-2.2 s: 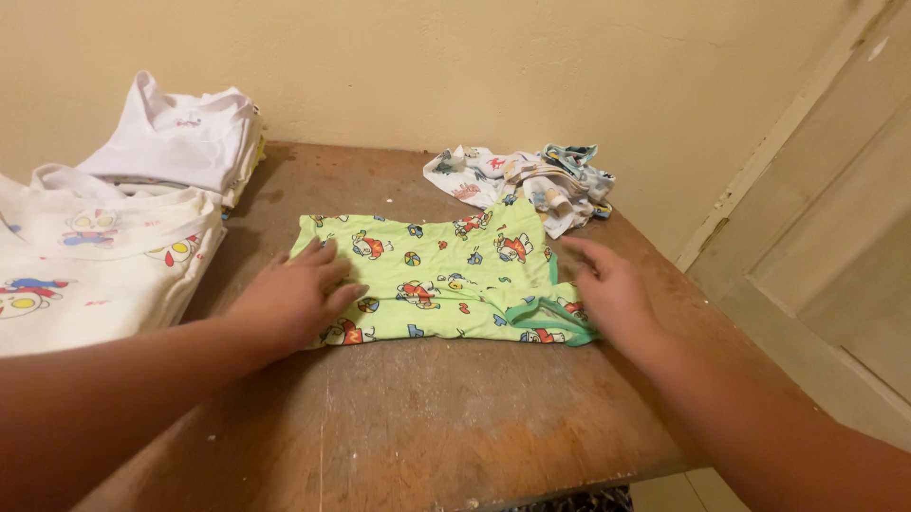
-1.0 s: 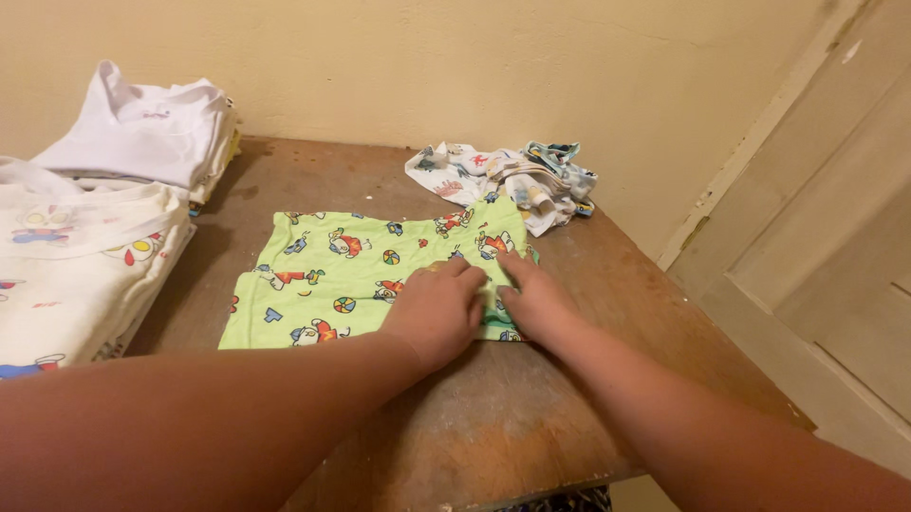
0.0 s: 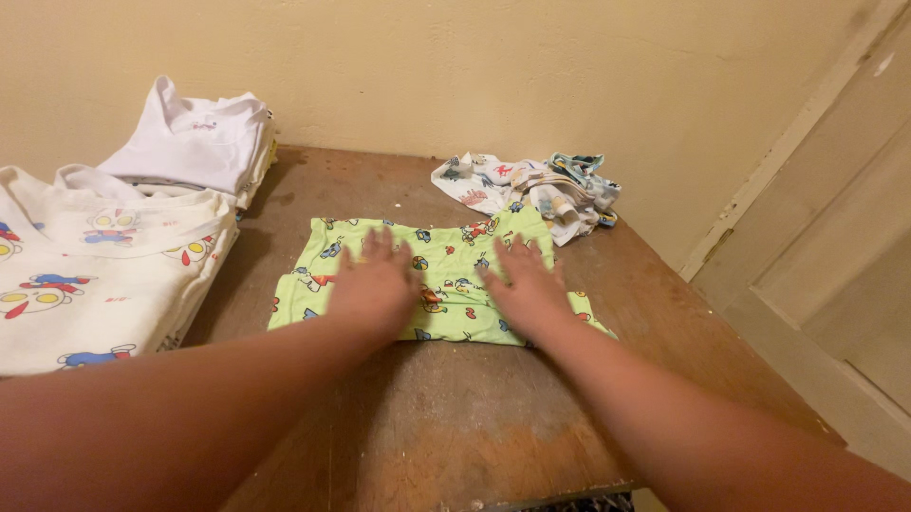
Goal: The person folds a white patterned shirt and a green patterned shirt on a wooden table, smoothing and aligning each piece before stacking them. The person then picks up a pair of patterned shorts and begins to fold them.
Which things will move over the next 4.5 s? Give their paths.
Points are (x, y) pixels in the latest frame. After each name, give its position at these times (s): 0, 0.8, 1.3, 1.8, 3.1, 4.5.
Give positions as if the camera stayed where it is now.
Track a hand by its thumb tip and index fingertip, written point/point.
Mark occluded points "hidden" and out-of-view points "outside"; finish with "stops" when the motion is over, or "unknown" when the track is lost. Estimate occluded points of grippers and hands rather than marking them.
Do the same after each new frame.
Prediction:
left hand: (417, 276)/(402, 245) (326, 225)/(329, 210) (340, 219)/(340, 212) (326, 216)/(324, 204) (305, 245)/(317, 249) (453, 289)/(438, 263)
right hand: (479, 273)/(497, 241) (533, 213)/(541, 225) (518, 208)/(518, 215) (530, 208)/(527, 198) (582, 262)/(566, 272) (461, 276)/(474, 252)

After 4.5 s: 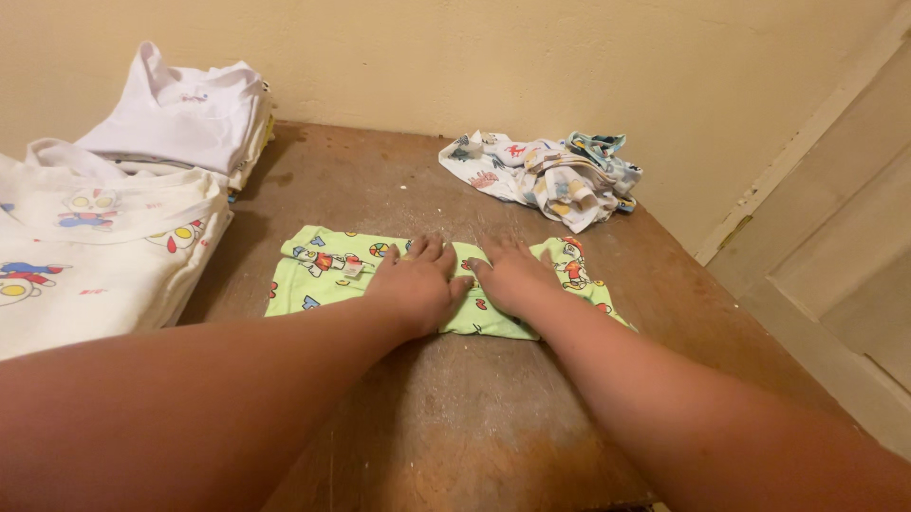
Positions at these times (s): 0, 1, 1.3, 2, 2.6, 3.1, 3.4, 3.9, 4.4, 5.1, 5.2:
green patterned shirt: (448, 284) (444, 285) (444, 287) (454, 285) (451, 289) (461, 290) (455, 289) (465, 284) (477, 304) (472, 302) (473, 296)
left hand: (466, 278)/(449, 249) (315, 261)/(319, 267) (288, 263)/(297, 256) (422, 295)/(400, 248) (362, 246)/(345, 250) (422, 290)/(403, 246) (430, 261)/(419, 243) (548, 289)/(570, 287) (523, 293)/(527, 278) (528, 290)/(518, 272) (532, 272)/(513, 262)
right hand: (473, 263)/(486, 238) (510, 289)/(513, 273) (525, 295)/(525, 270) (497, 297)/(504, 266) (498, 298)/(503, 267) (514, 301)/(520, 269) (605, 301)/(591, 281) (583, 288)/(578, 273) (573, 301)/(569, 282) (593, 276)/(575, 267) (592, 258)/(572, 255)

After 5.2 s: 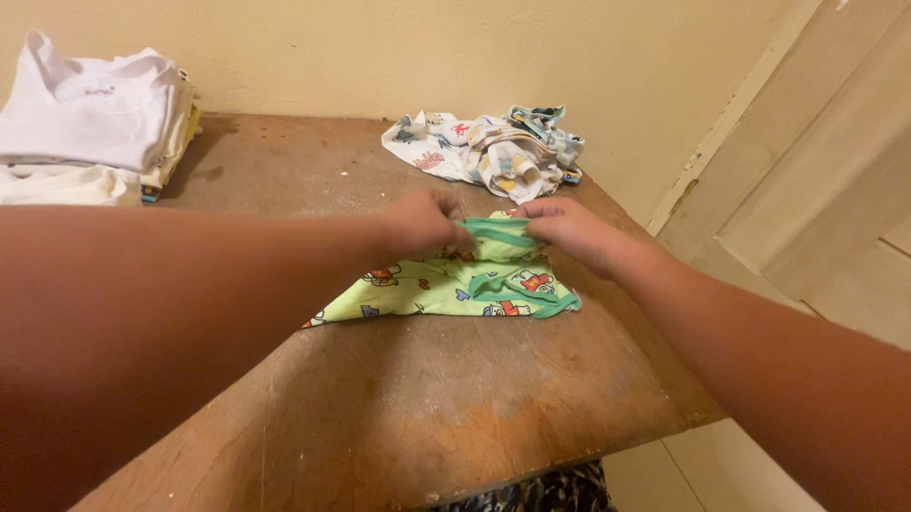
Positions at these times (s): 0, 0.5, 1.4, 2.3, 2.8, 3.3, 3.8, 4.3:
green patterned shirt: (413, 277) (434, 276) (449, 274) (407, 274) (404, 271) (429, 290) (405, 270) (385, 270)
left hand: (467, 248)/(450, 240) (463, 225)/(440, 228) (436, 232)/(430, 225) (454, 227)/(449, 225) (449, 221)/(444, 216) (471, 216)/(464, 207) (396, 251)/(372, 218) (300, 251)/(280, 218)
right hand: (525, 229)/(507, 229) (504, 219)/(503, 221) (500, 222)/(512, 225) (466, 246)/(462, 219) (462, 247)/(464, 221) stops

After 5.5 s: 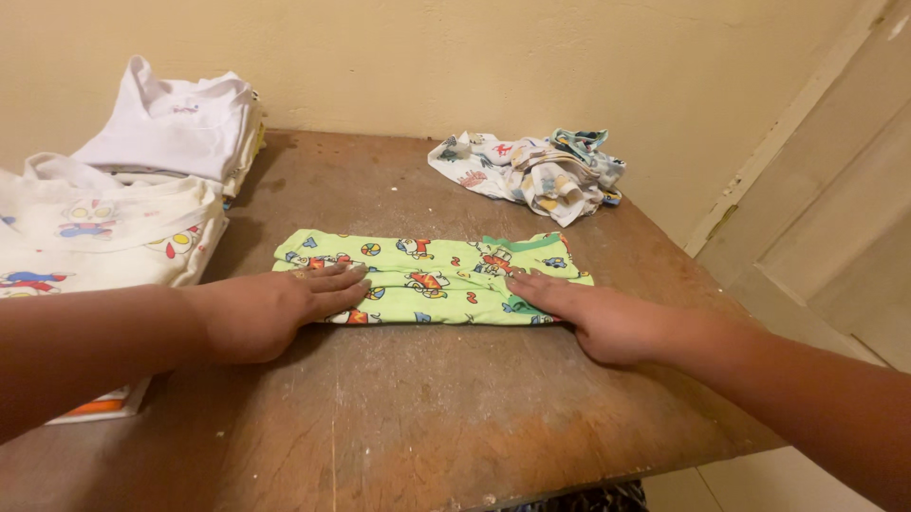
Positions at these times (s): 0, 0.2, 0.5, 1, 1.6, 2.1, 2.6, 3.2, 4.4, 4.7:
green patterned shirt: (431, 280) (435, 280) (426, 279) (434, 280) (439, 278) (449, 272) (447, 277) (492, 270) (506, 271) (522, 265)
left hand: (298, 322)/(368, 286) (282, 320)/(359, 287) (362, 273)/(374, 248) (361, 280)/(346, 243) (303, 234)/(273, 220) (308, 239)/(284, 244) (329, 233)/(330, 247) (431, 189)/(436, 196) (549, 261)/(526, 228) (567, 250)/(548, 219)
right hand: (582, 321)/(506, 284) (583, 321)/(519, 287) (511, 267)/(499, 234) (522, 270)/(527, 233) (479, 236)/(507, 197) (362, 275)/(365, 241) (360, 265)/(354, 238) (462, 221)/(429, 212) (552, 230)/(522, 232) (572, 235)/(561, 231)

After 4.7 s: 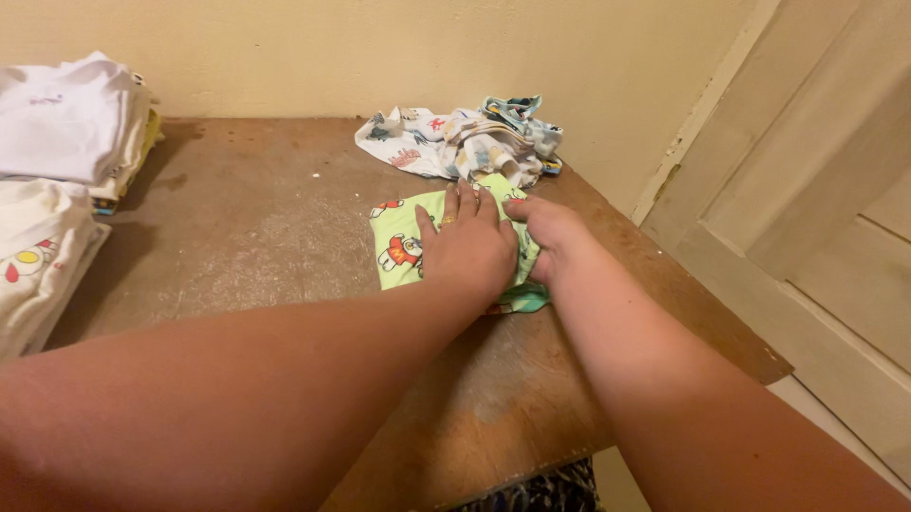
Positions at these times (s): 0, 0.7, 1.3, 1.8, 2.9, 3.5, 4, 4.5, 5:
green patterned shirt: (458, 245) (459, 263) (450, 273) (455, 260) (454, 261) (454, 267) (454, 246) (430, 210) (424, 282)
left hand: (500, 225)/(479, 193) (444, 205)/(447, 193) (434, 255)/(407, 225) (445, 281)/(438, 239) (457, 253)/(453, 237) (393, 251)/(381, 221) (441, 200)/(419, 198) (477, 271)/(472, 267) (457, 363)/(479, 320)
right hand: (509, 207)/(499, 204) (454, 201)/(451, 185) (447, 251)/(466, 216) (404, 221)/(416, 206) (458, 221)/(455, 202) (478, 246)/(498, 201) (457, 213)/(463, 221) (518, 169)/(452, 185) (501, 215)/(501, 215)

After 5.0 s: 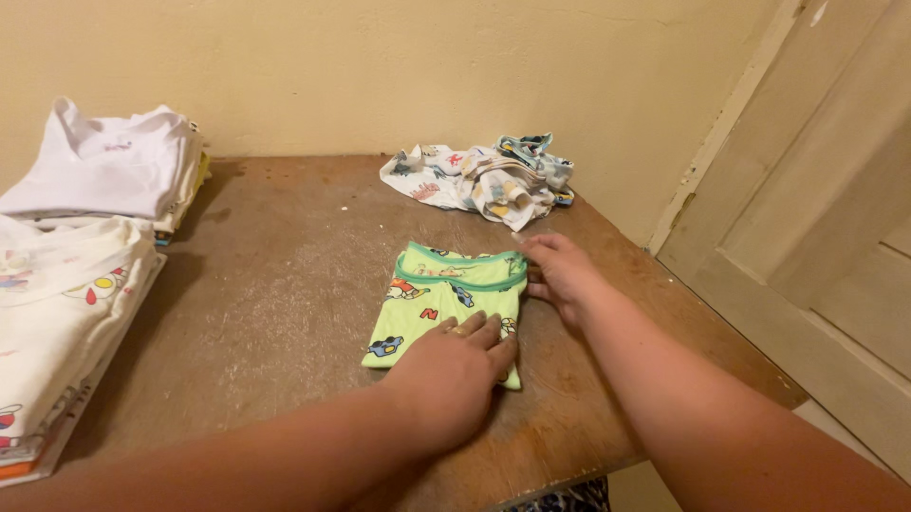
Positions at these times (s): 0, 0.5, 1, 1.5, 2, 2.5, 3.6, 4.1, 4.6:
green patterned shirt: (450, 310) (447, 312) (446, 314) (446, 318) (457, 316) (438, 323) (244, 254) outside outside
left hand: (483, 386)/(503, 345) (509, 396)/(507, 344) (485, 373)/(478, 324) (483, 383)/(479, 339) (504, 389)/(478, 322) (380, 279)/(373, 272) (193, 207)/(192, 217) outside outside
right hand: (520, 247)/(520, 247) (509, 251)/(520, 246) (452, 274)/(461, 269) (401, 305)/(377, 299) (445, 227)/(433, 211) (513, 284)/(522, 313) (286, 242)/(298, 214) (11, 276)/(25, 236) (8, 269)/(3, 220)

